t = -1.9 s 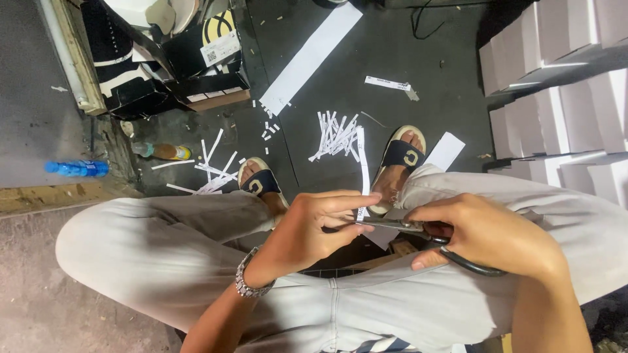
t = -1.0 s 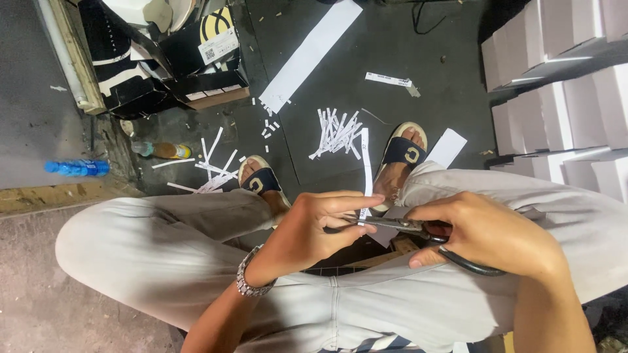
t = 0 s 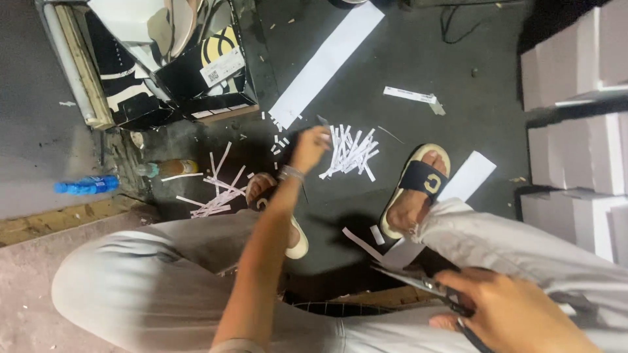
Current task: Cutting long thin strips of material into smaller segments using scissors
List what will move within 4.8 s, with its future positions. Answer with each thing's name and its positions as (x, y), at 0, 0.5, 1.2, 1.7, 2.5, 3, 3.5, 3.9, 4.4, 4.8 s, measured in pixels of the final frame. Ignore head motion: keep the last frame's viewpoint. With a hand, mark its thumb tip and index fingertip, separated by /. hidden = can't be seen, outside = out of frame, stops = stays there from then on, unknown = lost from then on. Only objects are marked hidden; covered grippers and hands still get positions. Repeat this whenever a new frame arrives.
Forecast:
black-handled metal scissors: (442, 292) (440, 299) (434, 202) (420, 240) (400, 272) (478, 282) (453, 293) (452, 296) (453, 299) (468, 291)
thin white printed strip: hidden hidden hidden (392, 255) (358, 256) (349, 293) (358, 303) (362, 305) (363, 307) (342, 261)
left hand: (321, 146)/(332, 136) (248, 177)/(240, 167) (328, 148)/(328, 149) (381, 298)/(387, 288) (358, 255)/(356, 235) (355, 282)/(364, 260) (368, 296)/(380, 269) (372, 299)/(385, 273) (373, 302)/(386, 273) (347, 238)/(349, 248)
right hand: (434, 320)/(437, 289) (446, 316)/(441, 292) (401, 207)/(403, 197) (385, 262)/(393, 212) (370, 289)/(390, 224) (442, 317)/(450, 282) (436, 343)/(436, 285) (431, 341)/(434, 298) (430, 338)/(443, 311) (442, 320)/(454, 294)

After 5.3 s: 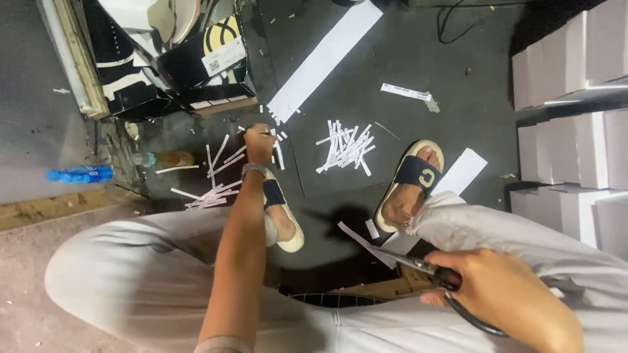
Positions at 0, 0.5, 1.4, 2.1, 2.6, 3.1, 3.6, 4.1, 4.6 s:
black-handled metal scissors: (442, 277) (443, 271) (431, 270) (410, 239) (352, 258) (392, 252) (425, 268) (403, 278) (404, 284)
thin white printed strip: (279, 152) (334, 138) hidden hidden hidden hidden hidden hidden hidden
thin white printed strip: hidden hidden hidden (232, 164) (328, 242) (357, 261) (295, 243) (309, 234) (324, 231)
left hand: (277, 137)/(272, 133) (332, 145)/(330, 144) (240, 193)/(242, 192) (230, 148)/(228, 148) (326, 214)/(312, 201) (370, 303)/(344, 279) (314, 287)/(319, 267) (309, 288)/(324, 269) (317, 291)/(334, 272)
right hand: (422, 302)/(429, 274) (431, 293)/(438, 275) (420, 289)/(443, 280) (392, 251)/(389, 219) (320, 278)/(332, 221) (344, 265)/(385, 207) (389, 299)/(394, 241) (396, 328)/(387, 272) (395, 331)/(395, 288)

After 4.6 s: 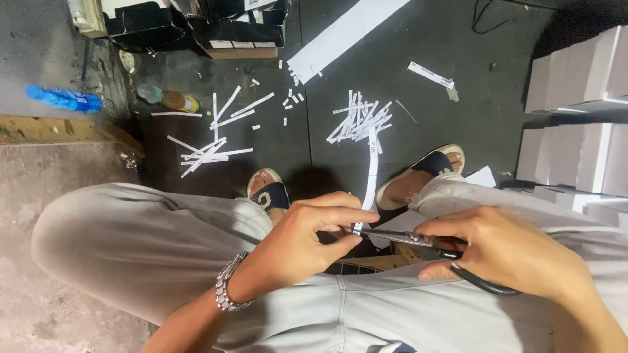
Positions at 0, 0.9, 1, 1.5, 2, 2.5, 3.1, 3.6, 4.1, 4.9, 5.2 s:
black-handled metal scissors: (432, 243) (432, 244) (432, 244) (442, 243) (425, 267) (425, 263) (418, 249) (415, 203) (423, 194) (392, 196) (387, 181)
thin white printed strip: (373, 178) (373, 179) (374, 179) (347, 150) (260, 83) (350, 110) hidden hidden hidden hidden hidden
thin white printed strip: hidden hidden hidden hidden hidden hidden (232, 164) (266, 126) (403, 211) (361, 207) (357, 204)
left hand: (359, 237)/(379, 220) (361, 238)/(380, 221) (360, 237)/(379, 220) (345, 205)/(352, 205) (262, 115)/(273, 103) (342, 123)/(345, 126) (232, 169)/(226, 162) (259, 127)/(262, 124) (403, 247)/(409, 249) (359, 223)/(358, 219) (355, 215)/(362, 215)
right hand: (420, 284)/(419, 247) (417, 283)/(422, 248) (417, 284)/(424, 250) (428, 279)/(437, 247) (424, 292)/(433, 262) (426, 285)/(432, 261) (423, 270)/(425, 244) (394, 217)/(406, 201) (401, 220)/(395, 186) (366, 217)/(364, 179) (352, 196)/(363, 176)

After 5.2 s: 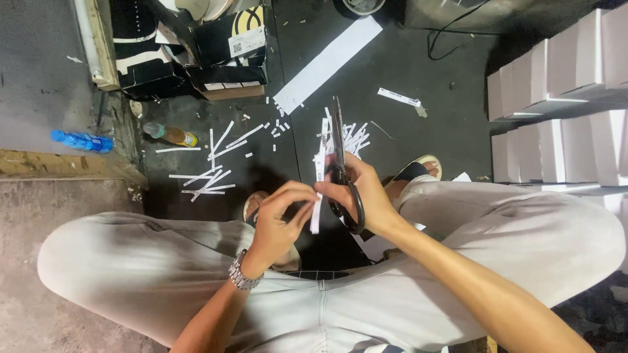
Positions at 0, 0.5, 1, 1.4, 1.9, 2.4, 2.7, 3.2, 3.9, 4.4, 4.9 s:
black-handled metal scissors: (341, 171) (344, 177) (334, 174) (335, 178) (346, 187) (354, 193) (412, 197) (406, 217) (401, 220) stops
thin white printed strip: (318, 191) (327, 203) (310, 173) (309, 176) (309, 172) (306, 195) (309, 201) (327, 221) stops
thin white printed strip: hidden hidden (315, 186) (303, 184) (288, 182) stops
left hand: (316, 200)/(321, 199) (334, 207)/(323, 191) (308, 184)/(305, 180) (310, 181)/(309, 168) (316, 189)/(313, 168) (306, 191)/(304, 167) (314, 200)/(314, 182) (334, 218)/(338, 198) (335, 221)/(341, 201) stops
right hand: (314, 186)/(322, 169) (320, 192)/(329, 175) (314, 185)/(323, 176) (337, 182)/(329, 179) (315, 202)/(325, 190) (334, 212)/(336, 197) (394, 227)/(391, 201) (390, 253)/(393, 224) (385, 251)/(406, 233) (385, 256)/(397, 231) (384, 257)/(393, 231)

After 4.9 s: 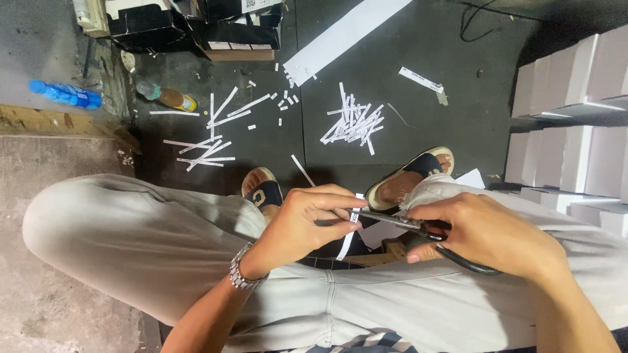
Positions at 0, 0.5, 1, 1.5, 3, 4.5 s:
black-handled metal scissors: (427, 228) (426, 228) (441, 228) (436, 220) (411, 217) (444, 214)
thin white printed strip: (351, 227) (351, 229) (340, 221) (279, 127) hidden hidden
thin white printed strip: (303, 171) (303, 171) (303, 171) (303, 171) (303, 160) (350, 203)
left hand: (359, 226)/(370, 204) (359, 227)/(369, 207) (352, 215)/(359, 191) (280, 112)/(281, 92) (299, 175)/(296, 180) (348, 204)/(355, 154)
right hand: (405, 265)/(415, 236) (404, 264)/(417, 237) (422, 264)/(433, 238) (420, 245)/(430, 220) (410, 237)/(428, 223) (422, 239)/(427, 222)

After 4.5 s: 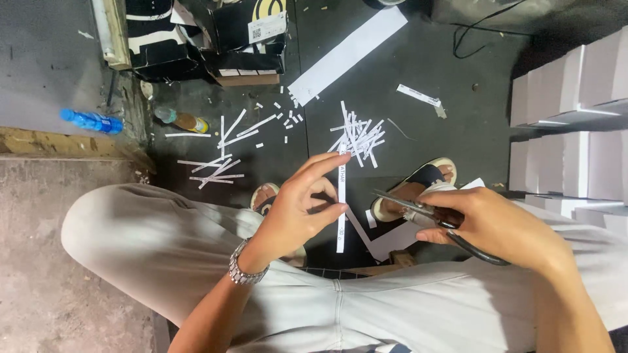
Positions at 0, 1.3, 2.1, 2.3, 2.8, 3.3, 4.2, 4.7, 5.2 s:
black-handled metal scissors: (438, 216) (448, 229) (448, 229) (447, 230) (448, 231) (455, 215) (431, 238) (412, 230) (417, 215)
thin white printed strip: (341, 200) (367, 248) (367, 246) (367, 246) (366, 248) (329, 152) hidden hidden hidden
left hand: (345, 208)/(349, 161) (369, 259)/(391, 203) (369, 257)/(389, 200) (369, 257)/(390, 200) (369, 257)/(390, 201) (318, 156)/(317, 114) (261, 150)/(260, 142) (224, 178)/(224, 170) (224, 170)/(222, 164)
right hand: (417, 240)/(422, 224) (426, 262)/(441, 248) (427, 265)/(447, 246) (426, 264)/(440, 246) (427, 264)/(441, 246) (443, 232)/(470, 236) (431, 258)/(437, 233) (413, 250)/(431, 234) (412, 234)/(423, 219)

